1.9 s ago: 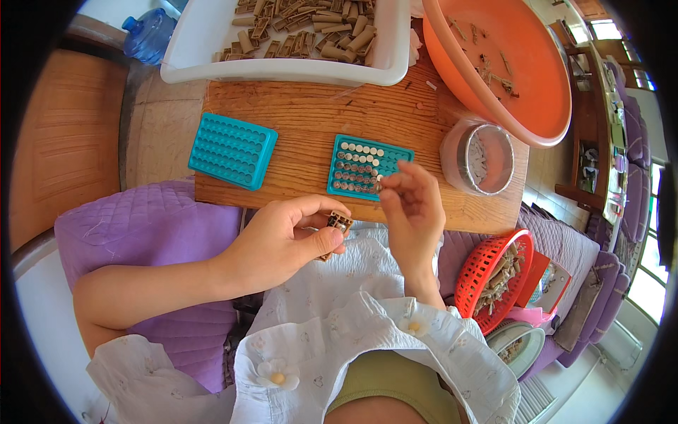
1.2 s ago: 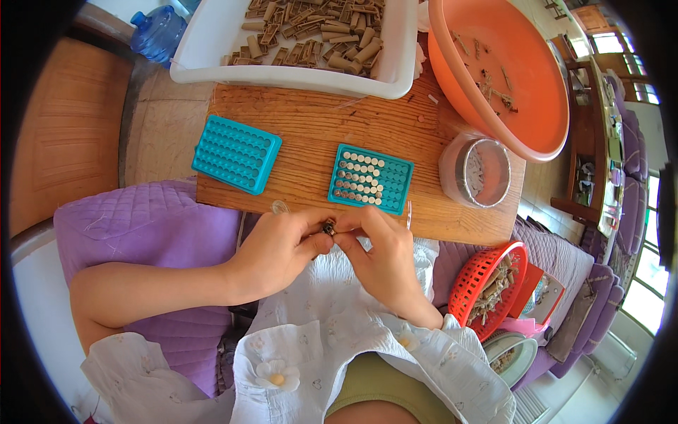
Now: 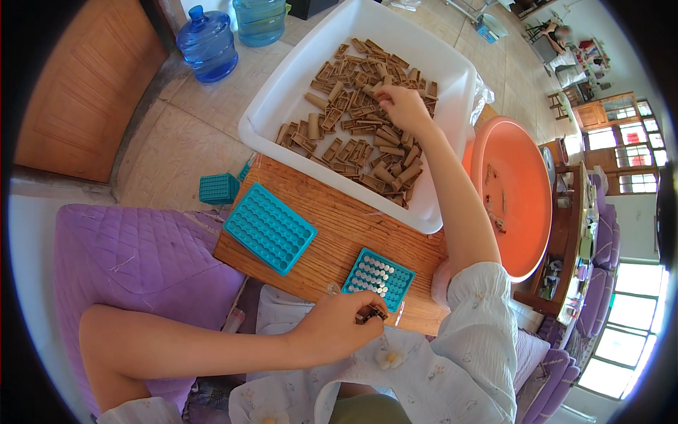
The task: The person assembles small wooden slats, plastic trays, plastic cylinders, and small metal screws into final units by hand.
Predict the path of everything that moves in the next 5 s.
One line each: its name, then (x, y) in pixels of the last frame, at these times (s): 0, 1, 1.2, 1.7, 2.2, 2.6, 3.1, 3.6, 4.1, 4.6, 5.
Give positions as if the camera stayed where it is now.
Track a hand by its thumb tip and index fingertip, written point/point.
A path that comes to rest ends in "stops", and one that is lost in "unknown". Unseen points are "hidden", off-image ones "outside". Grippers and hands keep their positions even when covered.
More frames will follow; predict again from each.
tan plastic half-shell with light assembly: (373, 313) (372, 313) (371, 314) (371, 314) (373, 306) (366, 277) (393, 261) (403, 274) (407, 285) (400, 289) (389, 280)
tan plastic half-cylinder cover: hidden hidden hidden hidden (399, 95) (446, 195) (395, 267) (414, 271) (402, 275) (413, 292) (399, 284)
stack of silver button batteries: hidden hidden hidden hidden hidden (370, 272) (398, 257) (408, 271) hidden hidden hidden
left hand: (381, 323)/(379, 315) (381, 323)/(381, 312) (381, 323)/(381, 313) (381, 324)/(381, 314) (378, 319)/(378, 307) (364, 265)/(374, 262) (389, 257)/(401, 234) (404, 277)/(412, 244) (412, 304)/(417, 261) (407, 313)/(414, 275) (399, 304)/(405, 267)
right hand: (386, 101)/(380, 91) (307, 126)/(303, 115) (310, 133)/(301, 124) (321, 137)/(313, 134) (402, 108)/(393, 84) (459, 210)/(441, 183) (399, 274)/(403, 253) (400, 285)/(422, 259) (391, 296)/(406, 271) (394, 301)/(410, 283) (381, 294)/(394, 278)

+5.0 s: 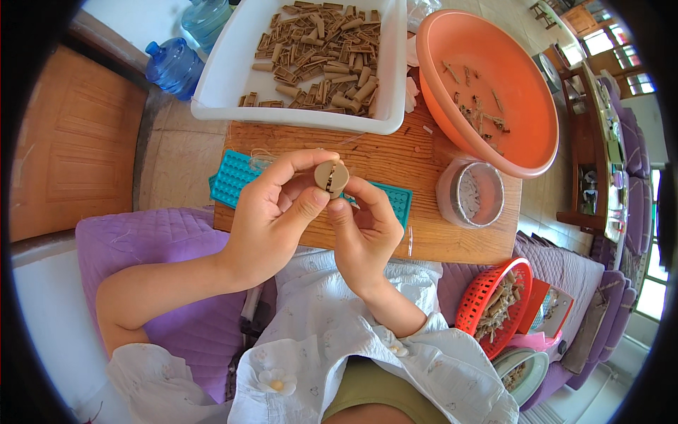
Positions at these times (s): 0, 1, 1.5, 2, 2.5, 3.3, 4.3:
tan plastic half-shell with light assembly: (324, 177) (328, 181) (333, 191) (344, 209) (328, 183) (327, 209) (330, 223)
tan plastic half-cylinder cover: (339, 179) (342, 187) (331, 203) (341, 223) (338, 189) (335, 211) (337, 224)
left hand: (328, 193)/(332, 156) (333, 198)/(339, 163) (351, 217)/(349, 179) (362, 253)/(369, 202) (335, 192)/(351, 182) (331, 193)/(344, 197) (339, 209)/(348, 215)
right hand: (333, 200)/(341, 178) (337, 211)/(349, 188) (312, 210)/(332, 201) (307, 222)/(316, 203) (315, 214)/(311, 216) (469, 194)/(471, 187) (496, 194)/(494, 184)

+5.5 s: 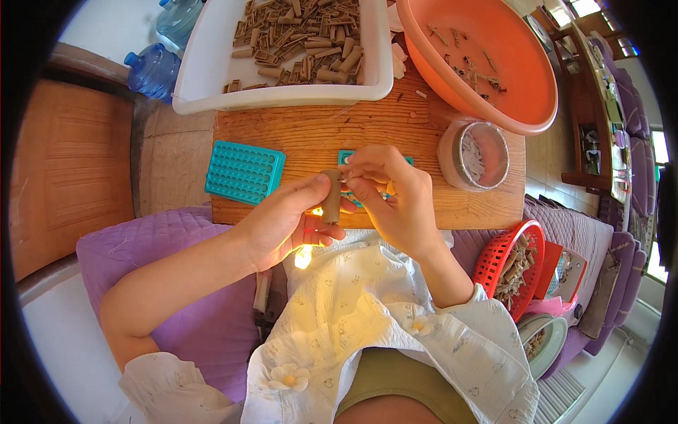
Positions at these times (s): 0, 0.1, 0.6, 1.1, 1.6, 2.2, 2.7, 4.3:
tan plastic half-shell with light assembly: (328, 196) (326, 195) (331, 184) (336, 195) (337, 206) (335, 203) (360, 233) hidden
tan plastic half-cylinder cover: (335, 196) (332, 195) (338, 185) (344, 196) (345, 208) (342, 205) (366, 236) hidden
small white plastic tab: (344, 181) (342, 179) (348, 171) (370, 179) (364, 191) (354, 192) hidden hidden
left hand: (321, 172)/(344, 186) (323, 173)/(344, 187) (327, 161)/(345, 179) (330, 165)/(359, 186) (337, 179)/(364, 200) (333, 178)/(357, 200) (371, 217)/(378, 228) (295, 15)/(298, 12)
right hand: (355, 178)/(355, 160) (352, 179)/(351, 167) (353, 174)/(354, 166) (379, 173)/(378, 175) (371, 190)/(377, 187) (360, 192)/(364, 191) (382, 230)/(375, 211) (462, 34)/(454, 28)

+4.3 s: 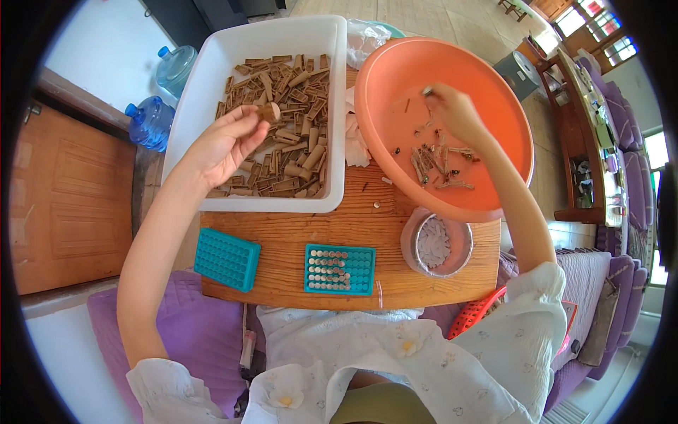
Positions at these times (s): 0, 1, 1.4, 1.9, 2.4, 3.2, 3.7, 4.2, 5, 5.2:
tan plastic half-shell housing: (268, 112) (265, 310) (257, 288) (263, 292) (271, 302) (278, 296) (276, 292) (251, 282) (279, 282) (283, 283)
small circuit board with LED wire bundle: (429, 100) (296, 311) (309, 294) (281, 302) (277, 307) (281, 300) (280, 297) (253, 280) (277, 287) (280, 287)
left hand: (254, 117)/(256, 112) (294, 327)/(290, 303) (275, 302)/(285, 283) (262, 301)/(285, 280) (277, 328)/(287, 272) (271, 308)/(293, 283) (273, 305)/(289, 280) (246, 281)/(256, 255) (273, 293)/(276, 272) (281, 296)/(286, 275)
right hand: (429, 105)/(422, 99) (300, 320)/(303, 315) (305, 305)/(316, 295) (291, 311)/(293, 310) (289, 316)/(287, 316) (286, 313)/(280, 311) (288, 308)/(286, 306) (277, 292)/(290, 261) (276, 290)/(283, 266) (279, 286)/(286, 269)

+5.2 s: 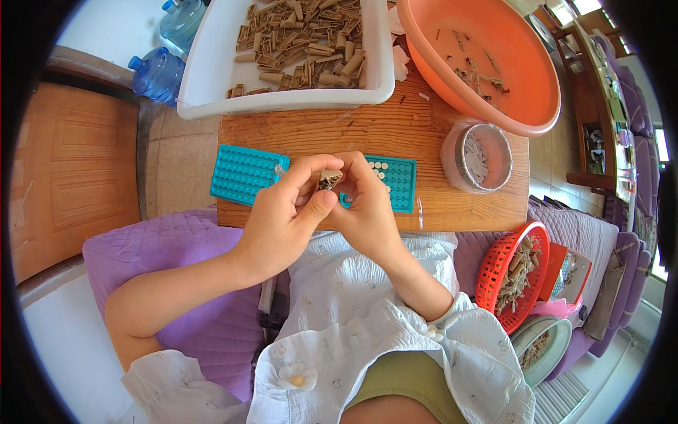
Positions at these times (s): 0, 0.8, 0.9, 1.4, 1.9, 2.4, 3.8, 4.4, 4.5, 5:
tan plastic half-shell housing: (329, 179) (338, 204) (341, 207) (336, 211) (343, 208) (349, 217) (346, 217) (336, 219) (339, 222) (355, 234)
small circuit board with LED wire bundle: (326, 184) (341, 196) (343, 200) (338, 204) (342, 209) (346, 219) (344, 219) (336, 220) (339, 223) (356, 235)
stack of silver button batteries: hidden (388, 162) (391, 176) (381, 205) (386, 197) (356, 223) (364, 219) (339, 221) hidden hidden
left hand: (331, 189)/(337, 164) (344, 203)/(351, 181) (346, 209)/(353, 184) (342, 207)/(353, 197) (342, 218)/(354, 205) (348, 230)/(355, 207) (348, 228)/(352, 213) (338, 227)/(340, 216) (340, 232)/(340, 222) (358, 244)/(360, 235)
right hand: (321, 189)/(331, 167) (393, 167)/(395, 162) (388, 179)/(394, 173) (380, 198)/(380, 180) (391, 192)/(393, 186) (363, 219)/(368, 216) (367, 216)/(372, 211) (346, 230)/(345, 214) (347, 231)/(347, 204) (362, 188)/(328, 150)

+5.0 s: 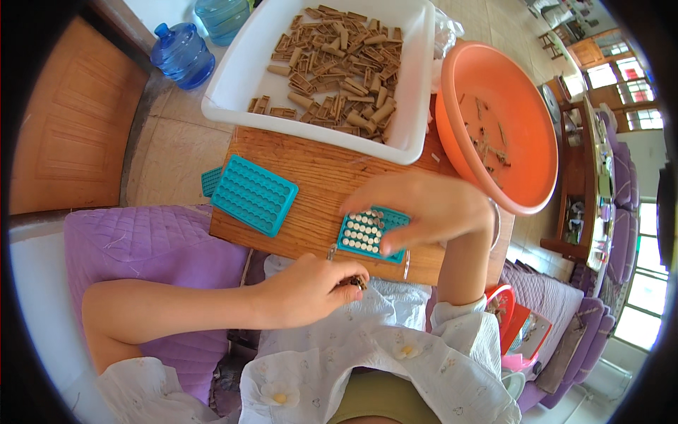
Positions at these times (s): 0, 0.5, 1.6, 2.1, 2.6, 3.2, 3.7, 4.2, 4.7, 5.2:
tan plastic half-shell housing: (356, 282) (360, 305) hidden (365, 308) (346, 196) (360, 206) (352, 216) (352, 264) (337, 216) (348, 264)
small circuit board with LED wire bundle: (357, 283) (361, 305) hidden hidden (343, 189) (364, 214) hidden hidden hidden hidden
tan plastic half-cylinder cover: hidden hidden hidden hidden (389, 154) (374, 207) (365, 223) (350, 277) (335, 227) (343, 273)
left hand: (359, 293)/(360, 283) (363, 311)/(361, 304) (359, 382)/(374, 381) (368, 321)/(384, 322) (341, 191)/(358, 176) (365, 229)/(367, 180) (362, 245)/(370, 197) (381, 316)/(373, 259) (358, 249)/(355, 216) (366, 290)/(354, 266)
right hand: (378, 247)/(351, 201) (326, 87)/(328, 86) (334, 101)/(333, 102) (352, 125)/(352, 115) (395, 166)/(395, 148) (358, 232)/(377, 204) (330, 237)/(354, 222) (298, 260)/(308, 245) (419, 261)/(412, 233) (463, 218)/(465, 208)

